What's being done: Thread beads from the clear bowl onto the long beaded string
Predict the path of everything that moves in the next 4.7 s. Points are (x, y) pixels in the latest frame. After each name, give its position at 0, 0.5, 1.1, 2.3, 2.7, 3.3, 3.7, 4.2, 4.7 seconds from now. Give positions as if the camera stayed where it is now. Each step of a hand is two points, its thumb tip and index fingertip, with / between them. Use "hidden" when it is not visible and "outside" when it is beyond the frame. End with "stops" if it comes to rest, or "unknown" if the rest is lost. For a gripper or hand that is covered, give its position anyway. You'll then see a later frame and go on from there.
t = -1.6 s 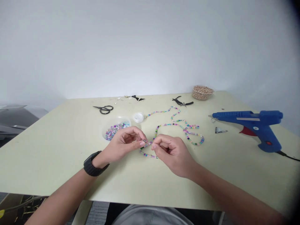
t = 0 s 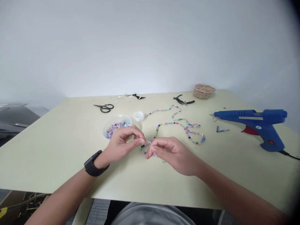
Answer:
magenta bead: hidden hidden hidden (142, 136) (143, 138) (143, 140) (143, 140) (146, 145) (147, 160)
left hand: (144, 140)/(144, 141) (112, 120)/(114, 121) (113, 123)/(117, 126) (143, 141)/(141, 137) (144, 143)/(142, 139) (144, 144)/(142, 140) (144, 145)/(142, 141) (147, 151)/(146, 145) (147, 150)/(144, 151)
right hand: (151, 147)/(149, 158) (156, 140)/(154, 150) (153, 142)/(153, 153) (151, 150)/(154, 159) (151, 151)/(154, 160) (151, 151)/(155, 162) (150, 151)/(154, 162) (151, 153)/(154, 163) (149, 154)/(144, 160)

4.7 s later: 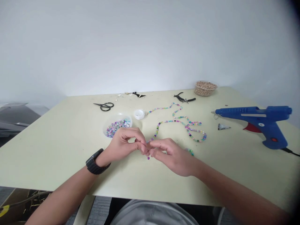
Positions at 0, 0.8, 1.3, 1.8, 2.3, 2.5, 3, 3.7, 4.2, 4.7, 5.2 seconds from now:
dark green bead: hidden hidden hidden hidden (140, 132) (143, 134) (145, 136) hidden hidden hidden hidden
left hand: (147, 148)/(145, 149) (116, 112)/(116, 114) (118, 125)/(122, 128) (120, 126)/(122, 128) (140, 133)/(140, 132) (142, 136)/(143, 133) (145, 139)/(144, 136) (147, 142)/(148, 145) (122, 118)/(123, 120) (117, 128)/(121, 130) (120, 129)/(121, 132)
right hand: (149, 152)/(145, 158) (156, 136)/(152, 148) (156, 136)/(155, 148) (154, 137)/(155, 150) (155, 138)/(155, 151) (154, 139)/(155, 152) (153, 141)/(154, 153) (150, 145)/(149, 154) (156, 137)/(155, 149) stops

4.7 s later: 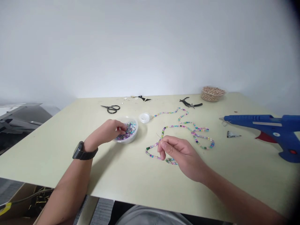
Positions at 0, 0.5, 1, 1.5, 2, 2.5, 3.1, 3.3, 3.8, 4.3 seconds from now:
pale translucent bead: hidden hidden (143, 136) (149, 141) (150, 143) (150, 144) (152, 145) (152, 145) (154, 149) hidden
left hand: (123, 131)/(126, 133) (126, 132)/(127, 135) (143, 137)/(140, 136) (149, 142)/(147, 141) (150, 144)/(148, 141) (150, 145)/(148, 142) (151, 147)/(150, 144) (151, 147)/(150, 143) (154, 151)/(153, 148) (153, 146)/(150, 149)
right hand: (162, 142)/(162, 155) (160, 143)/(160, 154) (161, 142)/(162, 155) (160, 149)/(163, 160) (160, 150)/(163, 161) (160, 149)/(164, 160) (159, 152)/(164, 162) (158, 153)/(164, 164) (158, 153)/(163, 165) (154, 154)/(149, 160)

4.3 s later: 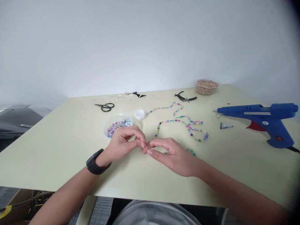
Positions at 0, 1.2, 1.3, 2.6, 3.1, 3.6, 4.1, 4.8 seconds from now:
light blue bead: hidden hidden hidden (142, 134) (144, 137) (145, 138) stops
left hand: (147, 142)/(144, 145) (124, 129)/(128, 130) (125, 129)/(128, 131) (142, 137)/(141, 135) (143, 139)/(144, 137) (143, 141)/(144, 139) (145, 143)/(145, 140) (145, 143)/(146, 140)
right hand: (148, 150)/(144, 156) (156, 136)/(156, 148) (156, 136)/(157, 148) (155, 143)/(157, 154) stops

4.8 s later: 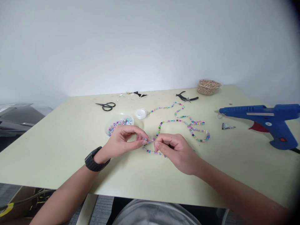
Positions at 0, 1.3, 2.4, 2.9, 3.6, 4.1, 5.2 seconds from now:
light blue bead: (148, 139) (146, 138) (150, 146) hidden hidden hidden hidden
left hand: (146, 143)/(147, 140) (146, 140)/(146, 137) (148, 143)/(148, 145) (148, 143)/(148, 145) (127, 130)/(129, 130) (123, 129)/(127, 130) (124, 129)/(129, 129)
right hand: (156, 144)/(159, 154) (157, 145)/(160, 155) (154, 145)/(155, 157) (151, 148)/(151, 159) (159, 134)/(161, 146) stops

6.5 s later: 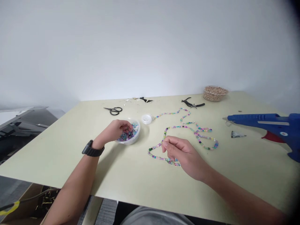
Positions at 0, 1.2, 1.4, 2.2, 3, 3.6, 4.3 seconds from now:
dark purple bead: hidden hidden hidden hidden hidden (145, 138) (152, 142)
left hand: (124, 130)/(132, 131) (132, 136)/(136, 134) (131, 135)/(135, 135) (134, 134)/(137, 135) (134, 133)/(134, 134) (145, 139)/(144, 138) (152, 143)/(152, 142)
right hand: (164, 141)/(166, 154) (163, 142)/(166, 154) (162, 142)/(165, 154) (162, 142)/(165, 154) (162, 142)/(165, 154) (163, 145)/(167, 158) (163, 149)/(169, 162)

